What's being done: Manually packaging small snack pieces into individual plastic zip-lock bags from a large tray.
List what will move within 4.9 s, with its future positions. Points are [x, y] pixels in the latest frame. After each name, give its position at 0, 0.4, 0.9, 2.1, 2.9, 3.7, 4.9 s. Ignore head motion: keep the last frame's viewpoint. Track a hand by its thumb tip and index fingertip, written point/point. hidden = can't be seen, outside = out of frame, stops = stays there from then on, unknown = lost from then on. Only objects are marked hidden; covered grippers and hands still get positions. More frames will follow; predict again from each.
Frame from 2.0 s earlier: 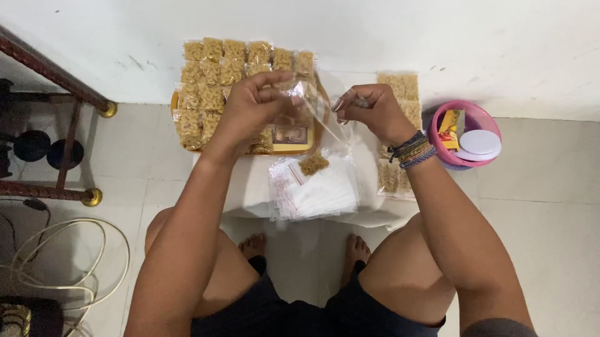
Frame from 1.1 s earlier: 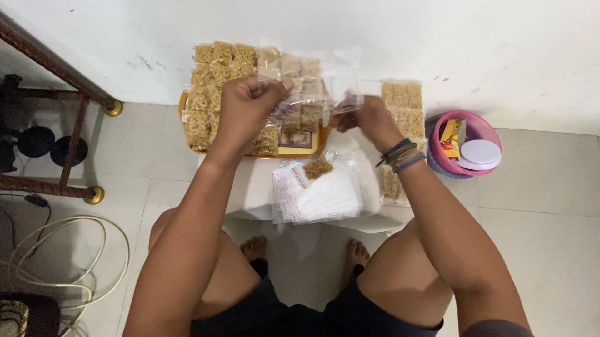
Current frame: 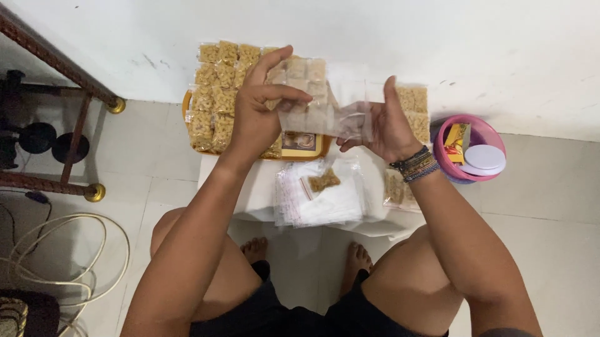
large clear plastic bag: [323, 101] [319, 93] [255, 64] [252, 70] [276, 82] [297, 88] [293, 90]
small yellow snack packet: hidden hidden hidden hidden [341, 74] [350, 98] [331, 107]
left hand: [297, 103]/[308, 102] [262, 62]/[274, 69] [246, 74]/[236, 64] [243, 78]/[242, 68] [267, 87]/[256, 74] [280, 94]/[282, 82] [283, 95]/[285, 85]
right hand: [397, 79]/[339, 115] [343, 105]/[341, 98] [296, 124]/[294, 117] [285, 111]/[286, 102] [345, 69]/[353, 66] [350, 81]/[363, 86] [333, 94]/[333, 87]

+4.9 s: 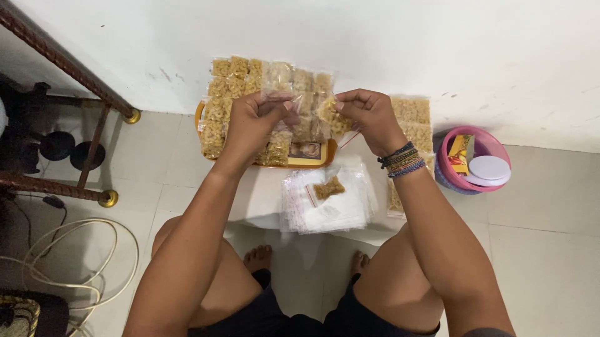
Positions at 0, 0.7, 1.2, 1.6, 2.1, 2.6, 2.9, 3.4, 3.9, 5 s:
large clear plastic bag: [300, 101] [303, 105] [305, 107] [307, 109] [312, 110] [325, 108] [325, 109] [327, 108] [309, 87] [296, 69]
small yellow snack packet: [337, 118] [322, 115] [317, 115] [313, 116] [309, 117] [314, 118] [315, 119] [316, 126] [304, 107] [295, 98]
left hand: [291, 106]/[293, 96] [296, 112]/[292, 104] [297, 112]/[298, 109] [303, 108]/[301, 115] [294, 92]/[298, 111] [289, 103]/[295, 118] [299, 98]/[308, 112] [308, 111]/[312, 116] [293, 100]/[290, 100] [277, 87]/[279, 92]
right hand: [339, 105]/[340, 99] [330, 114]/[329, 97] [332, 117]/[330, 97] [331, 114]/[328, 93] [330, 115]/[322, 103] [327, 122]/[323, 104] [326, 121]/[322, 105] [332, 114]/[325, 109] [349, 86]/[348, 78] [294, 126]/[294, 126]

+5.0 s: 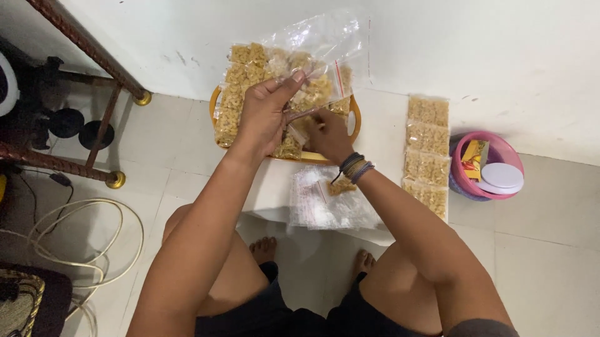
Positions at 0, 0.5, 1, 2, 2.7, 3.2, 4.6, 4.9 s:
large clear plastic bag: [317, 62] [319, 61] [309, 66] [321, 83] [329, 94] [336, 99] [339, 102] [340, 104]
small yellow snack packet: [313, 92] [312, 93] [305, 93] [314, 106] [323, 116] [321, 126] stops
small yellow snack packet: [302, 129] [351, 106] [372, 96] [381, 94] [368, 95] [340, 105] [331, 101] [330, 107]
left hand: [296, 79]/[297, 84] [302, 79]/[299, 75] [295, 81]/[291, 79] [307, 88]/[307, 88] [322, 93]/[320, 99] [324, 100]/[322, 106] [319, 91]/[322, 104] [320, 86]/[323, 108]
right hand: [308, 120]/[307, 120] [350, 97]/[356, 99] [375, 86]/[378, 83] [378, 92]/[384, 78] [384, 90]/[380, 81] [363, 109]/[358, 83] [365, 108]/[348, 99] [360, 117]/[342, 102]

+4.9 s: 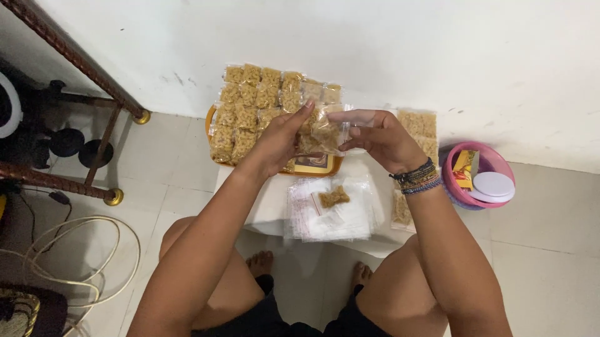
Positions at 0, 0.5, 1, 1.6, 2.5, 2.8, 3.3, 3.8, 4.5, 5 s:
large clear plastic bag: [334, 118] [335, 118] [332, 117] [314, 102] [301, 85] [300, 87] [304, 86] [305, 88] [311, 93] [312, 96]
small yellow snack packet: [318, 142] [320, 142] [320, 145] [309, 127] [296, 115] [295, 118] [298, 118] [301, 117] [305, 122] [305, 123]
small yellow snack packet: [323, 122] [320, 118] [320, 123] [303, 99] [285, 89] [285, 90] [289, 92] [294, 91] [300, 96] [301, 97]
small yellow snack packet: hidden hidden hidden hidden hidden [311, 144] [344, 126] [378, 120] [385, 115] [386, 118]
left hand: [314, 102]/[318, 122] [325, 120]/[309, 132] [322, 111]/[317, 129] [307, 103]/[297, 114] [290, 87]/[279, 104] [283, 85]/[279, 100] [280, 90]/[277, 100] [286, 87]/[279, 102] [290, 91]/[285, 103] [290, 93]/[286, 103]
right hand: [353, 130]/[336, 116] [344, 135]/[334, 118] [347, 135]/[335, 119] [364, 103]/[356, 96] [291, 154]/[291, 148] [321, 131]/[320, 132] [354, 114]/[360, 105] [377, 105]/[381, 105] [377, 112]/[380, 108] [393, 96]/[383, 108]

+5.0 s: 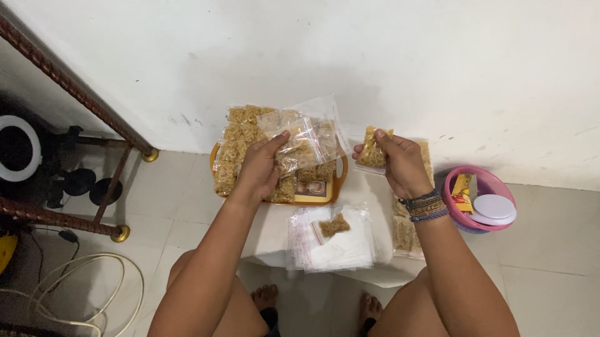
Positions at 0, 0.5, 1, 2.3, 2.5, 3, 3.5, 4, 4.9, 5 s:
large clear plastic bag: [306, 133] [305, 135] [305, 136] [319, 151] [322, 154] [325, 160] [324, 158] [325, 160] [328, 165] [329, 165]
small yellow snack packet: [300, 157] [299, 158] [300, 160] [310, 173] [311, 175] [313, 179] [314, 180] [315, 181] [317, 186] [318, 186]
small yellow snack packet: [295, 135] [295, 136] [296, 136] [312, 150] [312, 152] [314, 158] [312, 165] [314, 168] [317, 171] [318, 171]
small yellow snack packet: [374, 150] [375, 144] [375, 146] [364, 153] [363, 151] [351, 156] [333, 153] [320, 148] stops
left hand: [286, 131]/[282, 140] [286, 133]/[280, 143] [290, 130]/[283, 142] [304, 146]/[295, 156] [305, 144]/[295, 157] [311, 143]/[301, 158] [314, 140]/[306, 156] [328, 153]/[317, 160] [326, 160]/[319, 163] [322, 159]/[315, 163]
right hand: [378, 130]/[371, 141] [366, 149]/[376, 144] [375, 131]/[373, 140] [368, 148]/[371, 136] [373, 148]/[370, 134] [364, 152]/[359, 140] [352, 156]/[351, 146] [354, 143]/[342, 145] [347, 157]/[334, 150] [349, 158]/[337, 150]

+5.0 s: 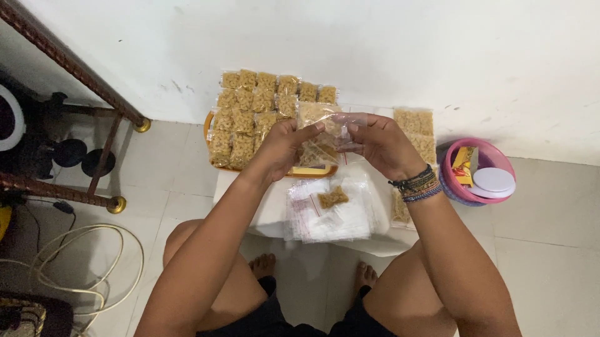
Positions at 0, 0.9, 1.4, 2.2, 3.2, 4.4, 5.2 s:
left hand: [324, 128]/[316, 132] [316, 115]/[316, 114] [314, 122]/[315, 126] [314, 125]/[312, 132] [317, 132]/[317, 129] [326, 139]/[324, 131] [327, 141]/[324, 133]
right hand: [353, 127]/[340, 118] [357, 127]/[341, 123] [351, 134]/[337, 125] [352, 136]/[338, 125] [371, 107]/[348, 118] [345, 135]/[344, 127] [345, 127]/[344, 126]

